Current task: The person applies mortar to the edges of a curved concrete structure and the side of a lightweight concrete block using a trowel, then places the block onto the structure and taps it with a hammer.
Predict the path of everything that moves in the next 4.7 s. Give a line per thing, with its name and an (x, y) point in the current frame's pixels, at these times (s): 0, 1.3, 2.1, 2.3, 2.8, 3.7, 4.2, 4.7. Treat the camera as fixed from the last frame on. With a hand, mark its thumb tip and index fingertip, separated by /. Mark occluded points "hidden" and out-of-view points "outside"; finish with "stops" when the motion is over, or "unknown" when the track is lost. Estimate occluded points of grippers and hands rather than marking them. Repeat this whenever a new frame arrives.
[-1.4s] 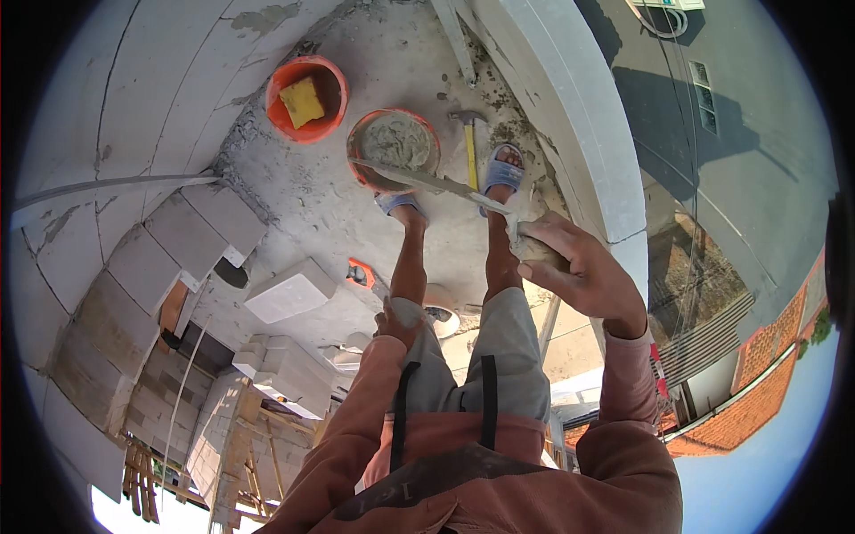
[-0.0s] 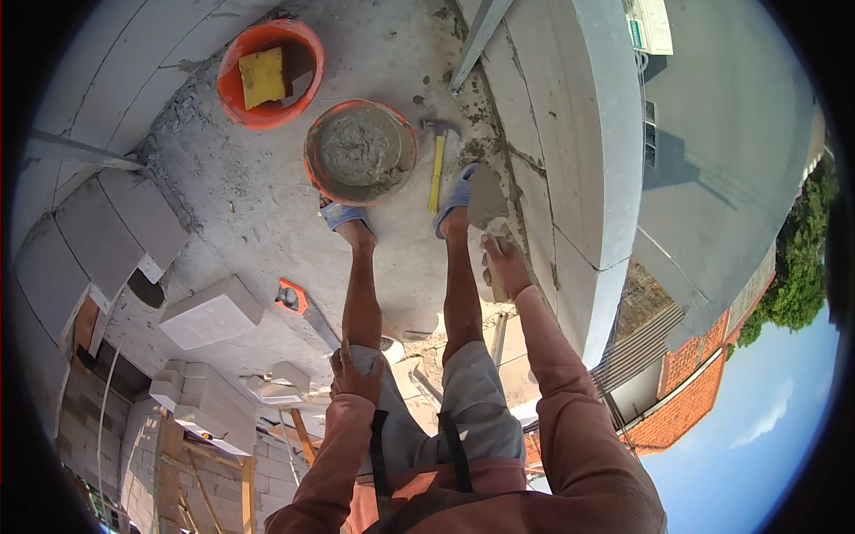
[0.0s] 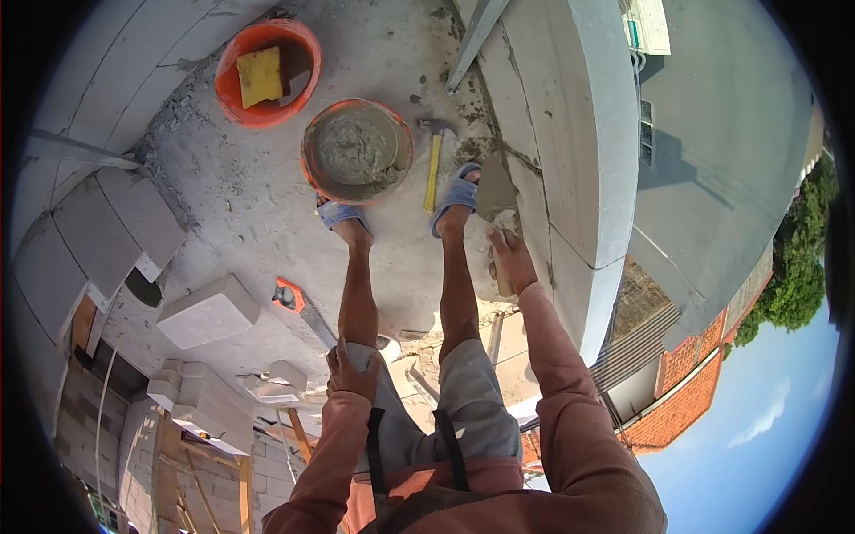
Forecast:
mortar trowel with wooden handle: (500, 218) (471, 174) (409, 106) (372, 96) (734, 183) outside outside outside
left hand: (375, 354)/(337, 331) (384, 350)/(344, 328) (362, 338)/(322, 314) (353, 330)/(316, 308) (344, 298)/(307, 274) (347, 361)/(315, 354) (390, 358)/(336, 355) (401, 360)/(347, 360)
right hand: (483, 229)/(483, 238) (470, 205)/(482, 184) (394, 136)/(396, 147) (371, 118)/(372, 128) (722, 228)/(713, 227) outside outside outside

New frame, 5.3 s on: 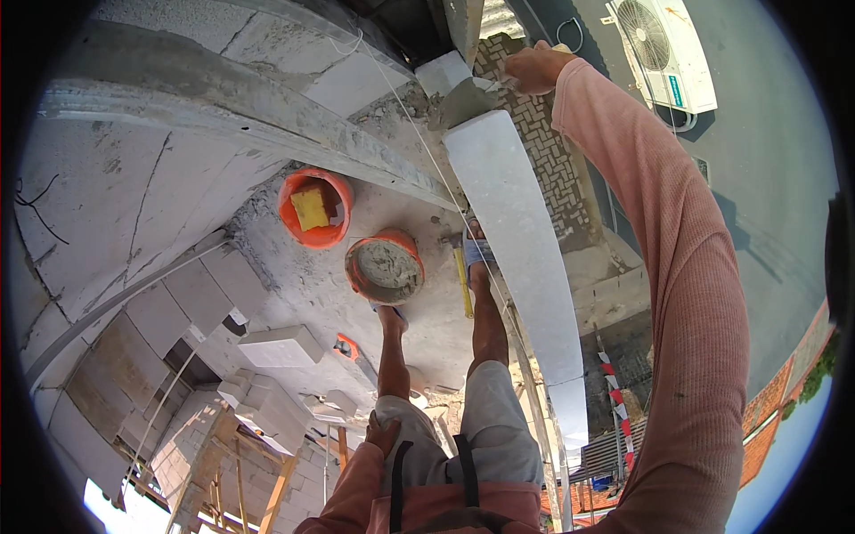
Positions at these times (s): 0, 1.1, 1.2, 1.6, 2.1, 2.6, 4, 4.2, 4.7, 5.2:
mortar trowel with wooden handle: (486, 91) (408, 370) (394, 370) (373, 393) (352, 392) (375, 413) (451, 391) stops
orange bucket of mortar: (385, 267) (385, 267) (385, 267) (385, 267) (380, 242) (413, 349) (481, 402) stops
white lightweight concrete block: hidden hidden hidden hidden hidden (513, 473) (513, 473) (529, 469) (533, 453) (538, 485)
left hand: (400, 416)/(368, 406) (276, 359)/(275, 339) (266, 351)/(266, 331) (302, 273)/(296, 253) (359, 181)/(343, 167) (419, 298)/(400, 296) (460, 390)/(467, 380) (446, 388)/(451, 378) (410, 410)/(408, 392) (391, 394)/(389, 377)
right hand: (524, 89)/(510, 79) (419, 444)/(421, 424) (399, 428)/(399, 411) (376, 420)/(368, 410) (343, 414)/(342, 399) (364, 438)/(366, 423) (513, 503)/(518, 503) (527, 457)/(540, 463) (522, 444)/(545, 452) (522, 474)/(545, 481)

